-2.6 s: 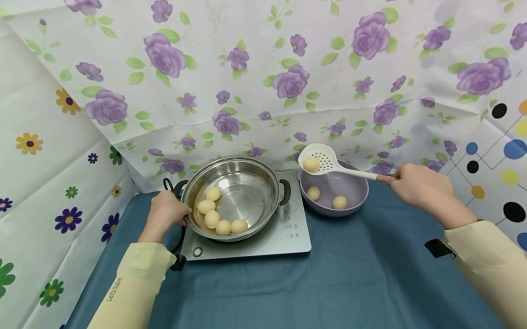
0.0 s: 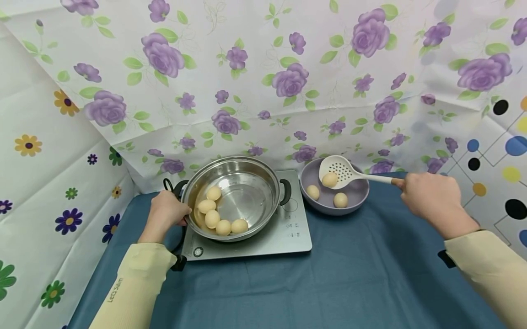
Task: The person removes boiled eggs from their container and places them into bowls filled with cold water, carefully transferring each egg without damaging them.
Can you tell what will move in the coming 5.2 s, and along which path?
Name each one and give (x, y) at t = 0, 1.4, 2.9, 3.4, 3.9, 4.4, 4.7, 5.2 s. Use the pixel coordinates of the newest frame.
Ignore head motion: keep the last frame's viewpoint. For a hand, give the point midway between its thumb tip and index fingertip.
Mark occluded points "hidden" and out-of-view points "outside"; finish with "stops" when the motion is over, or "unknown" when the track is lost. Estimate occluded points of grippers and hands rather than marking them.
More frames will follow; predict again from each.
white slotted spoon with wooden handle: (351, 175) (350, 172) (310, 158) (276, 173) (267, 186) (260, 196) (259, 198) (256, 208)
beige boiled egg: (329, 180) (336, 200) stops
right hand: (399, 193) (399, 188) (359, 181) (328, 186) (311, 191) (304, 195) (304, 196) (303, 200)

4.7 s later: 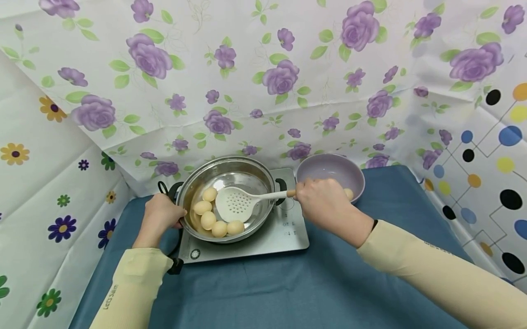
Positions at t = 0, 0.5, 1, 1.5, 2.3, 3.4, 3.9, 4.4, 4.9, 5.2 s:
white slotted spoon with wooden handle: (253, 198) (250, 208) (249, 211) (248, 210) (256, 198) (283, 174) (300, 167) (315, 165) (330, 165) (336, 166)
beige boiled egg: (236, 228) (227, 231) (223, 231) (221, 225) (228, 207) (254, 177) (272, 169) (288, 165) (302, 164) (307, 165)
beige boiled egg: (219, 229) (209, 230) (203, 226) (197, 220) (227, 228) stops
right hand: (298, 195) (297, 199) (296, 198) (297, 198) (304, 193) (335, 179) (352, 179) (370, 179) (382, 179) (386, 181)

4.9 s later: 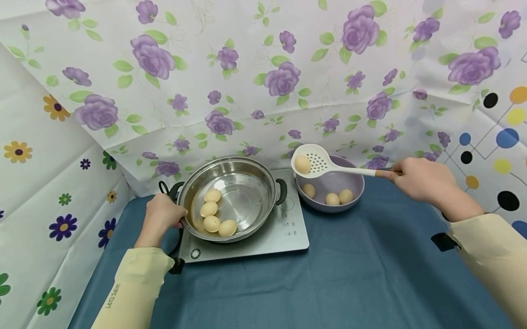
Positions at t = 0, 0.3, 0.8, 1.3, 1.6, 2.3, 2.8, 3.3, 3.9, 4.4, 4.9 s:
white slotted spoon with wooden handle: (330, 165) (336, 167) (346, 172) (347, 176) (346, 177) (345, 176) (345, 175) (345, 173) (339, 173) (317, 161) (280, 165)
beige boiled egg: (302, 164) (308, 165) (319, 172) (320, 178) (320, 181) (320, 193) (318, 198) stops
right hand: (382, 180) (386, 182) (394, 184) (394, 185) (395, 185) (394, 184) (395, 184) (395, 184) (387, 186) (367, 180) (333, 180)

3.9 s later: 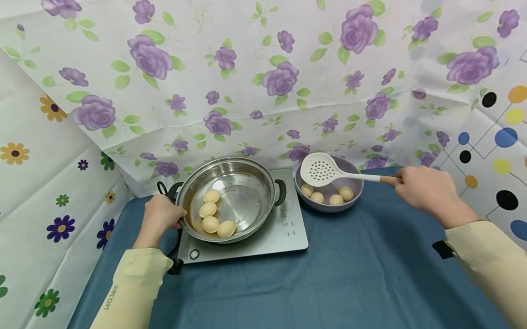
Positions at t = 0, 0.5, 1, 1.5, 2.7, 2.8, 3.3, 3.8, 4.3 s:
white slotted spoon with wooden handle: (338, 173) (316, 161) (279, 165) (259, 186) (246, 210) (245, 210) (241, 214) (249, 208) (249, 208)
beige boiled egg: (226, 228) (226, 228) (226, 228) (226, 228) (223, 232) (223, 232) (229, 227) (236, 221) (233, 222)
beige boiled egg: (210, 224) (210, 224) (210, 224) (210, 224) (206, 229) (206, 229) (213, 230) (223, 231) (217, 229)
right hand: (386, 186) (365, 180) (332, 180) (304, 194) (293, 202) (292, 203) (290, 203) (295, 198) (298, 197)

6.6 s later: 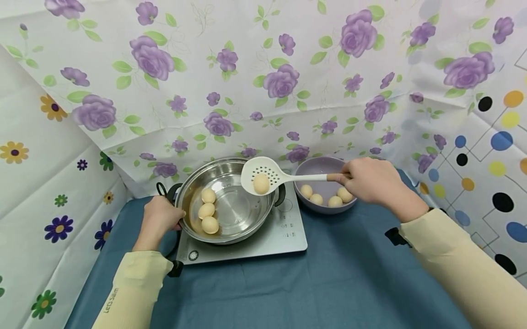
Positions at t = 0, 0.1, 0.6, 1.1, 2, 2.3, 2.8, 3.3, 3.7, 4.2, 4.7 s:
white slotted spoon with wooden handle: (282, 176) (286, 175) (299, 170) (318, 165) (340, 173) (343, 176) (343, 177) (344, 174) (342, 172) (344, 170) (343, 167)
beige boiled egg: (261, 184) (265, 181) (280, 174) (301, 167) (321, 173) (323, 177) (322, 180) (321, 179) (316, 181) (325, 186) (325, 186)
right hand: (336, 185) (340, 184) (351, 182) (372, 182) (390, 190) (389, 189) (386, 192) (389, 191) stops

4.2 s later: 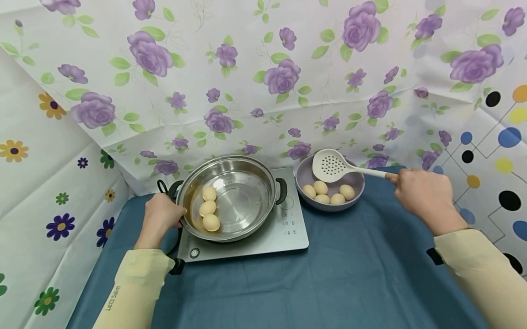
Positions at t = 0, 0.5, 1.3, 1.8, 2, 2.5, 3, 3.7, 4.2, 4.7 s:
white slotted spoon with wooden handle: (346, 167) (345, 165) (324, 160) (288, 163) (277, 168) (263, 185) (254, 194) (244, 207) (239, 213) (238, 215)
right hand: (393, 186) (394, 185) (374, 181) (342, 181) (327, 183) (307, 194) (295, 198) (288, 205) stops

